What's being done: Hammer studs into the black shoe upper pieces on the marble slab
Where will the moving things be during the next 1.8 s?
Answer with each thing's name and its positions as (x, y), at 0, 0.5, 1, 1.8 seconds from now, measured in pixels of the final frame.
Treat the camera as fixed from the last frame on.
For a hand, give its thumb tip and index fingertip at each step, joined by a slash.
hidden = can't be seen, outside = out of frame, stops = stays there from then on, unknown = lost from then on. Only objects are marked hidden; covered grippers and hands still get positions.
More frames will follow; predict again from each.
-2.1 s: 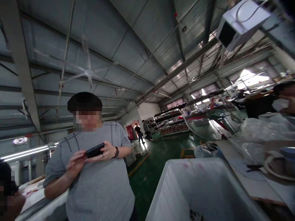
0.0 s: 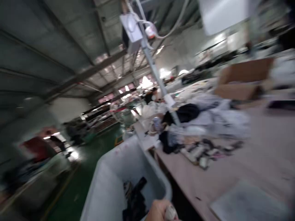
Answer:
white-wrapped punch tool: hidden (269, 199) (259, 201) (294, 220)

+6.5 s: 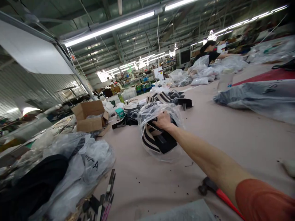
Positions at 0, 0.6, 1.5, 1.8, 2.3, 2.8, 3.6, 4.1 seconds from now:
red and black claw hammer: (225, 199) (225, 199) (225, 199) (225, 199) (225, 199) (225, 199) (225, 199) outside
white-wrapped punch tool: hidden hidden outside outside outside outside (184, 220) outside
black panel with wrapped handle: hidden (161, 160) outside outside outside outside outside outside
right hand: (154, 121)/(157, 116) (170, 167)/(168, 164) unknown

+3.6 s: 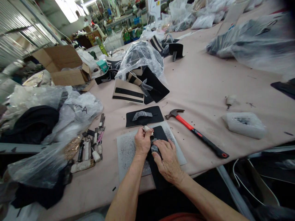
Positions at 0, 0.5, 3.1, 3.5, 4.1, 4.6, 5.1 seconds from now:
white-wrapped punch tool: (147, 130) (151, 132) hidden (143, 130) (151, 127) (154, 127) (156, 127)
black panel with wrapped handle: (160, 157) (164, 158) (169, 152) (166, 154) stops
right hand: (155, 153)/(152, 145) (191, 132)/(193, 129) (162, 144)/(163, 136) (160, 146)/(159, 142) (160, 147)/(160, 145) (163, 144)/(162, 141) (192, 131)/(192, 134)

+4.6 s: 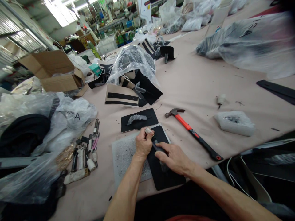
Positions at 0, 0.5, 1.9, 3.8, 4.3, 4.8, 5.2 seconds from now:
white-wrapped punch tool: (148, 131) (150, 131) (150, 132) hidden (125, 150) stops
black panel with wrapped handle: (139, 120) (139, 120) (139, 120) (139, 120) (137, 119) (163, 153) (159, 155)
right hand: (158, 148)/(157, 145) (185, 133)/(186, 136) (169, 146)/(160, 137) (86, 196)/(80, 186) (130, 120)/(131, 120) (149, 143)/(150, 138) (151, 150)/(153, 147)

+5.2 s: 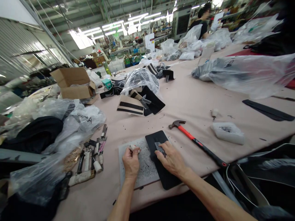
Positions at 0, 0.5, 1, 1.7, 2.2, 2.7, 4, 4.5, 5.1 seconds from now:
red and black claw hammer: (196, 141) (196, 141) (196, 141) (192, 137) (189, 121) hidden (199, 141) stops
white-wrapped punch tool: (133, 148) (150, 133) (152, 132) (156, 135) (155, 135) (155, 135) (125, 138) (140, 140) (152, 136)
left hand: (138, 146)/(137, 148) (155, 131)/(153, 132) (155, 132)/(154, 133) (157, 137)/(159, 136) (157, 137)/(159, 138) (157, 138)/(158, 138) (130, 137)/(130, 138) (144, 139)/(144, 140) (154, 136)/(154, 137)
right hand: (157, 151)/(158, 149) (159, 147)/(159, 146) (159, 146)/(159, 145) (187, 140)/(189, 137) (185, 130)/(187, 136) unknown

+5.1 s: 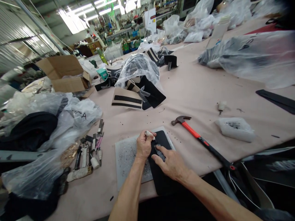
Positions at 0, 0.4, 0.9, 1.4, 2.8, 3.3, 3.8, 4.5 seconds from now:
red and black claw hammer: (202, 140) (202, 140) (198, 142) (177, 142) hidden hidden (192, 141) hidden
white-wrapped punch tool: (149, 134) (151, 134) (153, 135) (153, 137) hidden hidden (120, 155) hidden
beige panel with black stripes: (127, 99) (127, 99) (127, 99) (127, 99) (127, 99) (127, 99) (127, 99) (124, 104)
left hand: (152, 134)/(152, 134) (153, 135)/(154, 135) (155, 139)/(157, 138) (155, 139)/(157, 140) unknown
right hand: (154, 155)/(156, 147) (155, 155)/(156, 146) (193, 139)/(193, 141) (179, 141)/(186, 146) unknown

